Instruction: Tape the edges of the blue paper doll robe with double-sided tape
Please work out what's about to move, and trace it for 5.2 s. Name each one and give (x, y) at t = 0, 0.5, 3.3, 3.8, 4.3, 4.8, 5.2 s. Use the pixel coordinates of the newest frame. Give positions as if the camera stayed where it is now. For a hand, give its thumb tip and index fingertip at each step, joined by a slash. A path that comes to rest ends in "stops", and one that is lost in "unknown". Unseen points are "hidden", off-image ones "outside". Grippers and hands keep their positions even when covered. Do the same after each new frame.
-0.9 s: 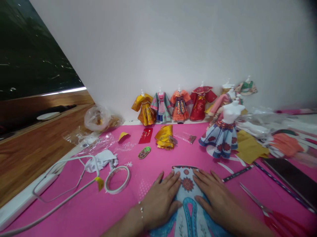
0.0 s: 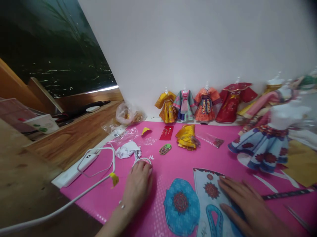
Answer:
green pen-shaped craft knife: (288, 194) (288, 194) outside hidden hidden hidden hidden
left hand: (151, 173)/(153, 171) (143, 179)/(146, 180) unknown
right hand: (223, 205)/(217, 186) (224, 203)/(217, 187) outside unknown

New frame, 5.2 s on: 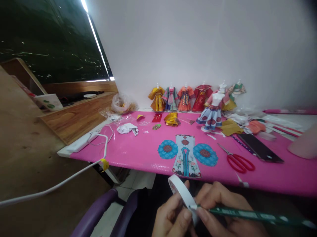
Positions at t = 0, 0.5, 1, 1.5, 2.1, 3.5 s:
left hand: (191, 210)/(191, 184) (190, 212)/(187, 187) (188, 215)/(187, 187) stops

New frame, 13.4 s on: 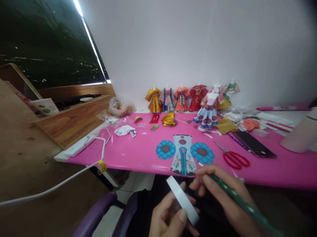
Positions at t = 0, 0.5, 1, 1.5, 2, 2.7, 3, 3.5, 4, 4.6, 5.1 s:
white double-sided tape roll: (182, 200) (176, 193) (175, 191) (170, 188) (162, 189) (159, 193) (160, 194) (165, 192) (166, 189) (164, 192) (164, 191)
green pen-shaped craft knife: (238, 200) (222, 205) (221, 205) (217, 206) (214, 206) (219, 205) (220, 206) (219, 206) (221, 205) (219, 206) (223, 206)
left hand: (185, 212)/(186, 184) (183, 206)/(180, 179) (184, 204)/(181, 181) (180, 199)/(177, 179) (176, 198)/(170, 182) (172, 195)/(174, 185) (172, 196)/(174, 185) (178, 202)/(175, 186) (178, 201)/(175, 184) (177, 199)/(178, 186) (178, 199)/(175, 187)
right hand: (203, 176)/(197, 179) (185, 199)/(188, 189) (186, 199)/(191, 190) (184, 193)/(189, 189) (187, 193)/(190, 192) (182, 193)/(191, 186) (182, 192)/(192, 186) (181, 195)/(191, 186) (184, 192)/(193, 185) (184, 193)/(193, 187) (184, 190)/(196, 186)

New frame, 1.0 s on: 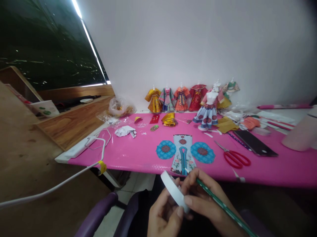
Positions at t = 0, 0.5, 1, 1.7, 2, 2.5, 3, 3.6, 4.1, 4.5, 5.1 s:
white double-sided tape roll: (175, 192) (170, 189) (163, 189) (160, 193) (160, 194) (166, 192) (166, 190) (165, 192) (164, 191) (166, 189) (165, 192)
green pen-shaped craft knife: (222, 205) (218, 206) (215, 206) (219, 205) (221, 206) (220, 206) (221, 205) (220, 206) (223, 206) (225, 207) (227, 208)
left hand: (184, 204)/(182, 181) (180, 199)/(177, 179) (177, 198)/(170, 182) (173, 195)/(175, 185) (173, 196)/(175, 185) (179, 202)/(175, 186) (179, 201)/(175, 184) (178, 199)/(178, 186) (179, 199)/(176, 187) (181, 199)/(173, 183) (179, 200)/(174, 186)
right hand: (186, 199)/(191, 190) (184, 193)/(190, 189) (188, 193)/(190, 192) (182, 193)/(192, 186) (183, 193)/(192, 186) (182, 195)/(192, 186) (184, 192)/(193, 185) (185, 193)/(193, 187) (184, 190)/(196, 186) stops

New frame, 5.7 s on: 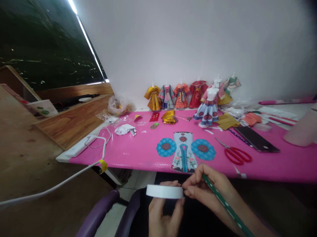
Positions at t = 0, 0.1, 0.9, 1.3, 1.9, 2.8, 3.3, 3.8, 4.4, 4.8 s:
white double-sided tape roll: (164, 192) (164, 191) (164, 194) (164, 194) (167, 190) (169, 193) (172, 191) (169, 187) (171, 188) (172, 189)
green pen-shaped craft knife: (226, 204) (226, 204) (226, 204) (230, 205) (234, 205) (224, 204) (227, 205) (228, 205) (222, 204) (233, 204)
left hand: (180, 195)/(178, 186) (180, 195)/(178, 186) (176, 195)/(178, 187) (177, 194)/(179, 186) (181, 199)/(176, 187) (182, 201)/(182, 190) (187, 202)/(185, 193) (175, 195)/(174, 183) (179, 198)/(181, 186) (183, 197)/(181, 186)
right hand: (183, 187)/(198, 183) (183, 186)/(198, 183) (182, 189)/(198, 184) (183, 187)/(199, 183) (185, 185)/(201, 182) (186, 196)/(197, 183) (185, 198)/(196, 186) (183, 194)/(195, 182) (182, 193)/(196, 184) (184, 194)/(197, 185)

